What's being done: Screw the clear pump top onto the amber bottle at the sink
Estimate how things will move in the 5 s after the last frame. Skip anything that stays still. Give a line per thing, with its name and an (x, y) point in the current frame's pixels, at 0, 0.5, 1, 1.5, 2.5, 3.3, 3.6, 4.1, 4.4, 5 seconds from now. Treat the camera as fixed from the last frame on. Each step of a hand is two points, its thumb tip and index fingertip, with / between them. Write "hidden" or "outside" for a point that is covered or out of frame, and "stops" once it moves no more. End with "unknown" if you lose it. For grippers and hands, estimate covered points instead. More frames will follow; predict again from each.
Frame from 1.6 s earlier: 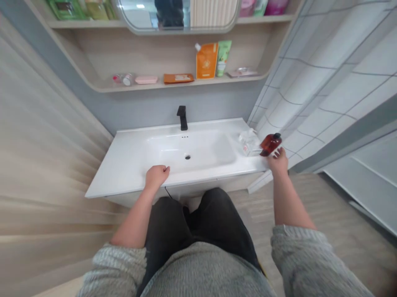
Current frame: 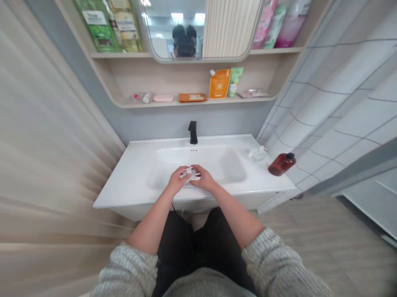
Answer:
white pump top with tube: (189, 171) (187, 173) (189, 173) (189, 173) (187, 172) (181, 168) (177, 167) (175, 166) (175, 168) (141, 173)
left hand: (191, 173)/(191, 170) (192, 177)/(187, 171) (185, 177)/(184, 165) (184, 178)/(183, 164) (191, 175)/(189, 171) (185, 171)/(184, 167) (180, 170)/(175, 163) (177, 168)/(173, 164) (178, 168)/(173, 165) (147, 175)/(141, 171)

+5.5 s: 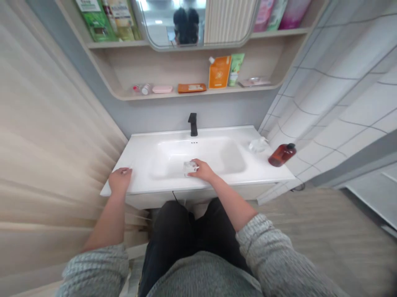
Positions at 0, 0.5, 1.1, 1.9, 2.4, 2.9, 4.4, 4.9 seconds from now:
amber bottle: (281, 155) (281, 155) (281, 155) (281, 155) (281, 155) (275, 155) (193, 167) (193, 167)
clear square bottle: (189, 168) (183, 169) (174, 171) (132, 171) stops
black bottle cap: (291, 147) (291, 147) (291, 147) (291, 147) (291, 147) (283, 146) (187, 165) (185, 165)
left hand: (131, 170)/(129, 171) (170, 176)/(167, 164) (177, 178)/(170, 166) (141, 173)/(122, 169) (169, 175)/(166, 184) (173, 173)/(169, 183) (183, 165)/(182, 165) (183, 166)/(183, 165)
right hand: (188, 175)/(189, 163) (187, 176)/(189, 163) (190, 172)/(189, 159) (191, 165)/(191, 164) (269, 159)/(292, 157) (263, 156)/(279, 152) (194, 174)/(189, 159) (193, 174)/(189, 159)

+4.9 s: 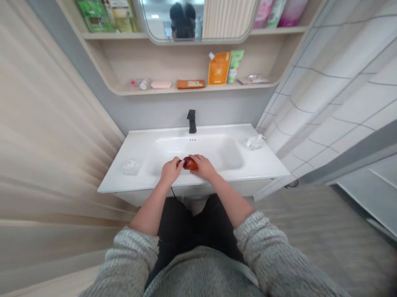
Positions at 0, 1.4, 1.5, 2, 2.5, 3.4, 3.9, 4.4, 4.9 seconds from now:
amber bottle: (192, 163) (191, 162) (191, 162) (191, 163) (192, 161) (198, 156) (195, 159) (193, 161) (192, 162)
clear square bottle: (131, 167) (131, 167) (131, 167) (131, 167) (131, 167) (171, 156) (176, 158) stops
black bottle cap: (184, 162) (118, 165) (112, 165) (119, 179) stops
right hand: (192, 171)/(188, 156) (193, 170)/(190, 156) (193, 170)/(190, 156) (193, 171)/(190, 156) (193, 169)/(191, 154) (196, 164)/(197, 151) (194, 168)/(195, 154) (194, 170)/(193, 155) (194, 170)/(192, 155)

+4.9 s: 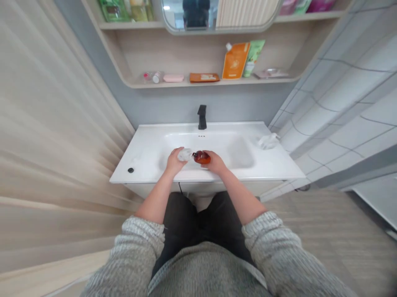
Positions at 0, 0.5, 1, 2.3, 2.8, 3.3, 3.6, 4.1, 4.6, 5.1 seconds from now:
clear square bottle: (184, 155) (186, 157) (187, 158) (188, 154) (189, 153) (189, 152) stops
left hand: (186, 161)/(184, 148) (186, 163)/(187, 149) (186, 164)/(188, 150) (185, 160)/(190, 147) (185, 159)/(191, 147) (185, 157)/(190, 146) (186, 157)/(191, 146) (186, 156)/(191, 146) stops

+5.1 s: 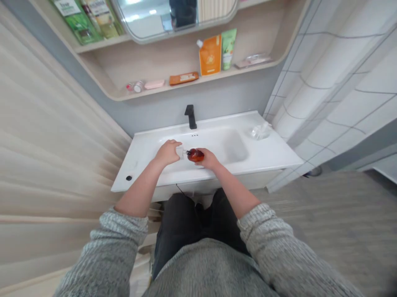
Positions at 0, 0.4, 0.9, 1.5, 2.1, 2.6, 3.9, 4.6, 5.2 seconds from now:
clear square bottle: (181, 151) (181, 150) (182, 149) (182, 147) (183, 146) (184, 145) (188, 142) (191, 143) hidden
left hand: (177, 156)/(183, 145) (177, 155)/(183, 144) (177, 154)/(184, 143) (177, 152)/(184, 141) (178, 151)/(185, 140) (179, 149)/(185, 140) (183, 146)/(188, 141) (186, 149)/(192, 142) (187, 149)/(193, 143)

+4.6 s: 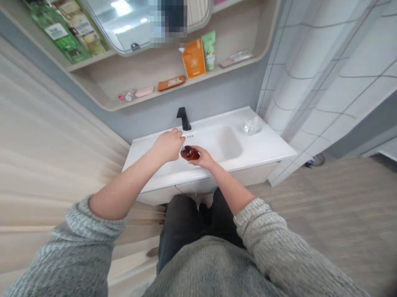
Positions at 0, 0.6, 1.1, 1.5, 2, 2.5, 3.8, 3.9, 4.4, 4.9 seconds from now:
amber bottle: (190, 153) (191, 154) (191, 154) (191, 154) (190, 154) (192, 153) (259, 137) stops
clear square bottle: (182, 145) hidden hidden hidden (177, 147) (166, 160) (171, 164) (171, 164) (180, 164) (188, 160)
left hand: (178, 151)/(184, 144) (179, 152)/(185, 145) (179, 151)/(184, 146) (180, 153)/(185, 146) (175, 154)/(181, 143) (171, 164)/(162, 159) (176, 168)/(167, 162) (176, 168)/(167, 161) (182, 171)/(177, 159) (137, 176)/(135, 175)
right hand: (188, 163)/(189, 148) (188, 163)/(189, 148) (188, 163)/(189, 148) (188, 163)/(189, 148) (188, 163)/(189, 148) (189, 160)/(193, 147) (255, 141)/(274, 132) (259, 143)/(276, 136) (186, 171)/(184, 155) (186, 168)/(189, 156)

